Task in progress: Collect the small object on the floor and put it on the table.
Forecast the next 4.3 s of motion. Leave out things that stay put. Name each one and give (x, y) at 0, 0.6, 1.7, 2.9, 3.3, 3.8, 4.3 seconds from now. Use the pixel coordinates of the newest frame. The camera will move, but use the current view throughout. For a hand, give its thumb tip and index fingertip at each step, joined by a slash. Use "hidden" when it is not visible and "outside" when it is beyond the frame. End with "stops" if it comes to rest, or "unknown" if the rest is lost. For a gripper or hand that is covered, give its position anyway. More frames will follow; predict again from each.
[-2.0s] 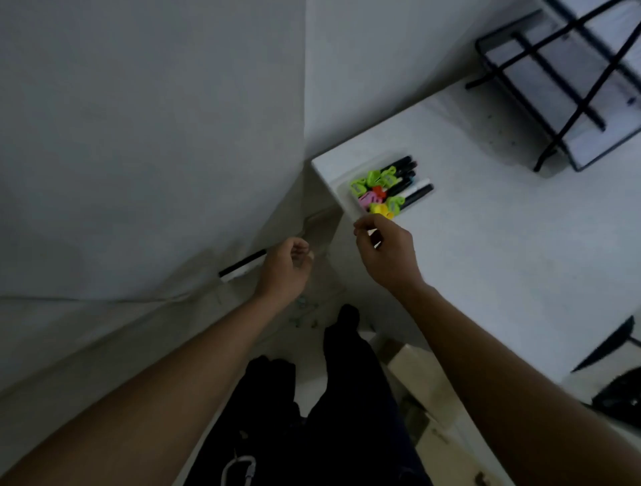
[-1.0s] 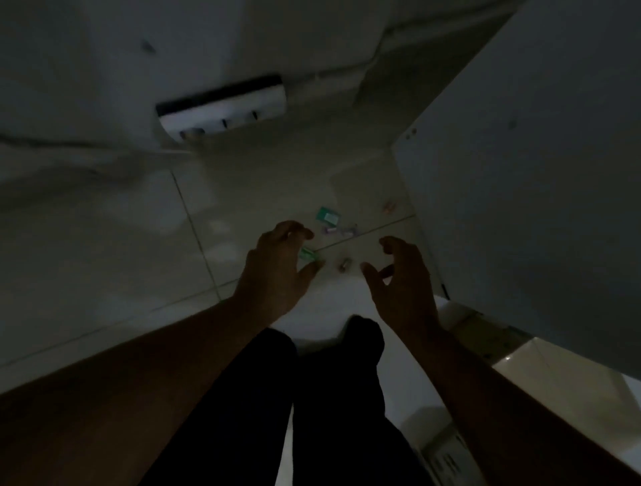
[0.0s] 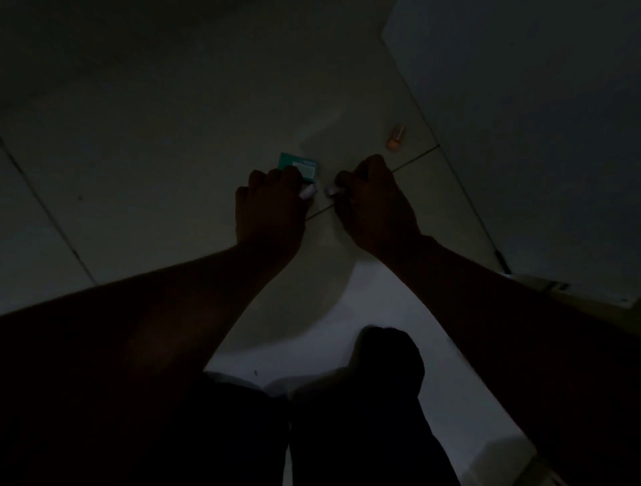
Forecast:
purple binder clip: (307, 190) (310, 167) hidden hidden hidden hidden hidden
purple binder clip: (335, 190) (361, 147) hidden hidden hidden hidden hidden
left hand: (309, 186)/(292, 185) (310, 169)/(301, 163) unknown
right hand: (337, 194)/(338, 186) (366, 142)/(374, 147) unknown

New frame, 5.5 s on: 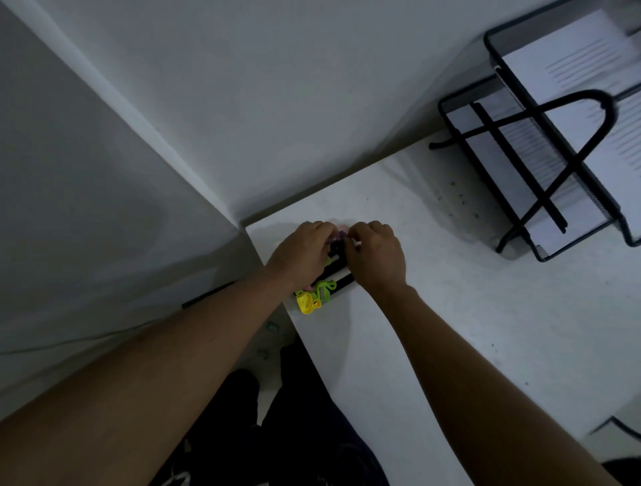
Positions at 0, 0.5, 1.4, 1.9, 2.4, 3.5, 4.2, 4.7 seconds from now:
left hand: (324, 245)/(332, 237) (328, 245)/(332, 242) (323, 256)/(327, 236) (326, 249)/(326, 236) (330, 257)/(327, 242) (305, 252)/(313, 240) (309, 276)/(319, 263) (290, 282)/(297, 268)
right hand: (350, 236)/(354, 237) (346, 241)/(352, 238) (353, 237)/(358, 242) (363, 250)/(364, 241) (362, 244)/(368, 251) (342, 246)/(348, 245) (343, 247)/(348, 246) (345, 245)/(336, 235)

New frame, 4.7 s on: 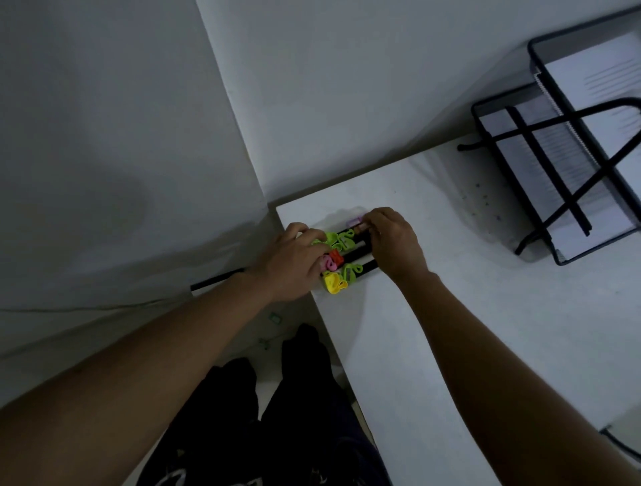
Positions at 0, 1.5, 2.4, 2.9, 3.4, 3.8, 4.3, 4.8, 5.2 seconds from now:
small teal staple box: (275, 319) (275, 319) (269, 320) (284, 326) (264, 324) (239, 334) (252, 365) (352, 293) (390, 255)
small green staple box: (263, 343) (263, 343) (263, 346) (264, 346) (240, 337) (210, 354) (141, 379) (279, 294) (353, 243)
left hand: (321, 259)/(326, 248) (200, 357)/(206, 344) (267, 348)/(262, 334) (267, 347)/(263, 335) (248, 340)/(244, 327) (224, 358)/(221, 335) (177, 370)/(174, 344) (294, 298)/(293, 280) (351, 261)/(352, 242)
right hand: (374, 231)/(366, 221) (248, 343)/(248, 339) (275, 329)/(268, 311) (282, 331)/(284, 316) (256, 329)/(266, 314) (229, 339)/(242, 319) (229, 365)/(263, 336) (333, 288)/(361, 273) (377, 249)/(395, 244)

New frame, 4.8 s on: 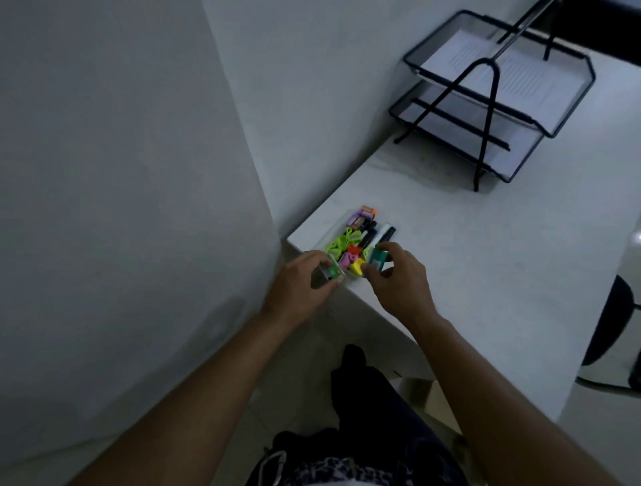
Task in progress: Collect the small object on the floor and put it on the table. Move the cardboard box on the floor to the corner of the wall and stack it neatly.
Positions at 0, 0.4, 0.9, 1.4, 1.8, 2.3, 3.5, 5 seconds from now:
small teal staple box: (379, 260) (389, 230) (390, 223) (386, 239) (387, 235) (389, 237) (389, 237) hidden
small green staple box: (333, 269) (361, 225) (380, 207) (383, 211) (385, 213) (391, 210) (394, 234) hidden
left hand: (340, 278)/(333, 268) (364, 244)/(357, 232) (372, 225)/(379, 216) (370, 228)/(375, 223) (370, 230)/(373, 226) (373, 236)/(378, 226) (552, 456)/(553, 439) outside
right hand: (363, 262)/(377, 243) (377, 229)/(388, 221) (384, 222)/(392, 219) (377, 248)/(394, 227) (383, 241)/(394, 231) (384, 241)/(399, 228) outside outside

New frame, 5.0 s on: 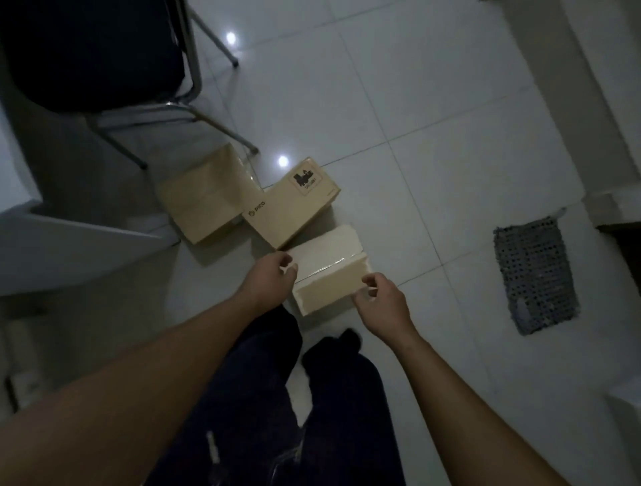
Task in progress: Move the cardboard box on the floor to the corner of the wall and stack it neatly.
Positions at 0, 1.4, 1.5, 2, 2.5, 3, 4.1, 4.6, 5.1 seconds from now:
white-topped cardboard box: (329, 269) (319, 285) (315, 295) (292, 438) outside outside outside outside outside
left hand: (296, 264)/(291, 258) (304, 305)/(298, 314) (304, 323)/(295, 331) outside outside outside outside outside outside
right hand: (355, 289)/(361, 277) (344, 274)/(352, 258) (342, 278)/(350, 262) (328, 397)/(314, 362) outside outside outside outside outside

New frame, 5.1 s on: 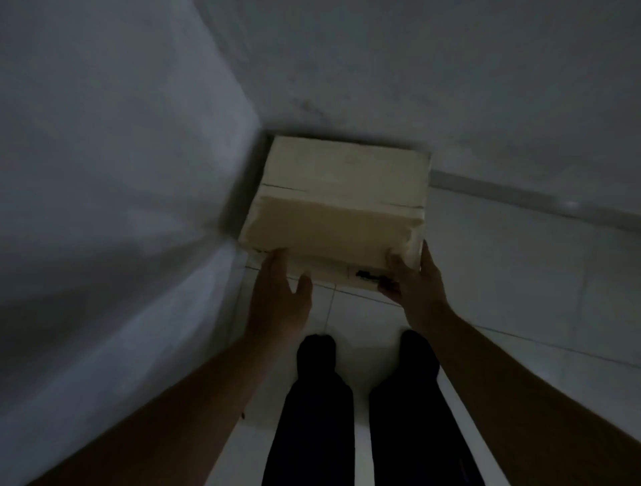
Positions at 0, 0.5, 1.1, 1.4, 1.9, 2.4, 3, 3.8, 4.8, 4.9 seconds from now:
white-topped cardboard box: (339, 208) (315, 189) (332, 193) (332, 193) (332, 193) (332, 193) hidden hidden hidden hidden
left hand: (307, 268)/(285, 242) (305, 269)/(296, 245) (404, 324)/(399, 282) (628, 471)/(610, 402) unknown
right hand: (389, 250)/(406, 235) (358, 240)/(380, 230) (499, 296)/(497, 298) outside unknown

